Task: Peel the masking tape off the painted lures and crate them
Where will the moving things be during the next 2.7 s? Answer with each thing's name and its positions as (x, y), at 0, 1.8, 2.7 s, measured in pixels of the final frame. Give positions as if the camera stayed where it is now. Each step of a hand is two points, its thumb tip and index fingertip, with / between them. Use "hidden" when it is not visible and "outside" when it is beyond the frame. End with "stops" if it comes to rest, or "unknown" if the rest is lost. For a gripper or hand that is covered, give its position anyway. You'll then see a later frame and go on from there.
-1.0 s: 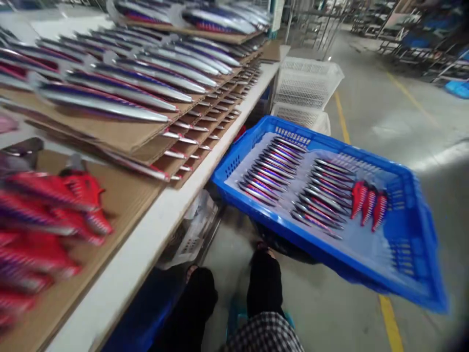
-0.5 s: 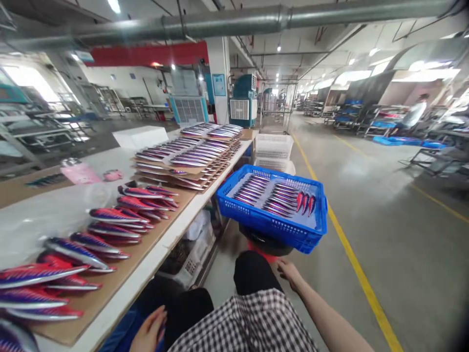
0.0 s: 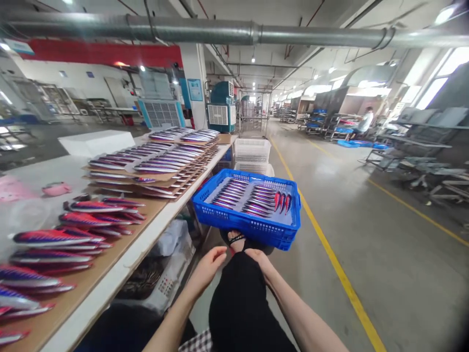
left hand: (225, 255)/(226, 249) (245, 251)/(246, 257) unknown
right hand: (243, 246)/(244, 256) (252, 251)/(251, 256) (258, 248)/(257, 252)

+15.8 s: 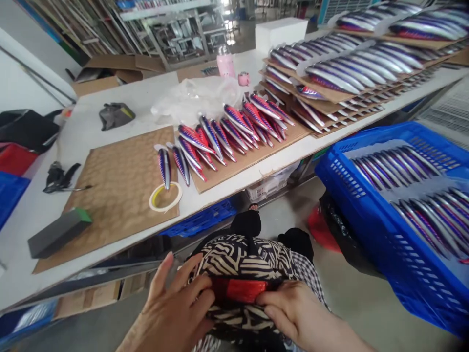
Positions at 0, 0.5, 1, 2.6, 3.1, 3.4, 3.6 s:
zebra-patterned fabric bag: (236, 288) (239, 279) (239, 290) (244, 285) (231, 283) (229, 268) (229, 265)
red plastic bag bundle: (242, 290) (262, 264) (237, 277) (257, 247) (242, 256) (209, 277) (221, 281)
left hand: (218, 314)/(212, 306) (234, 344)/(214, 333) (219, 333)/(209, 320) (207, 323)/(200, 314) (194, 322)/(195, 314) unknown
right hand: (266, 311)/(264, 322) (231, 297)/(228, 296) (267, 268)/(262, 277) (232, 282)/(224, 276) (260, 264)/(255, 237) (218, 315)/(221, 312) (221, 316)/(219, 314)

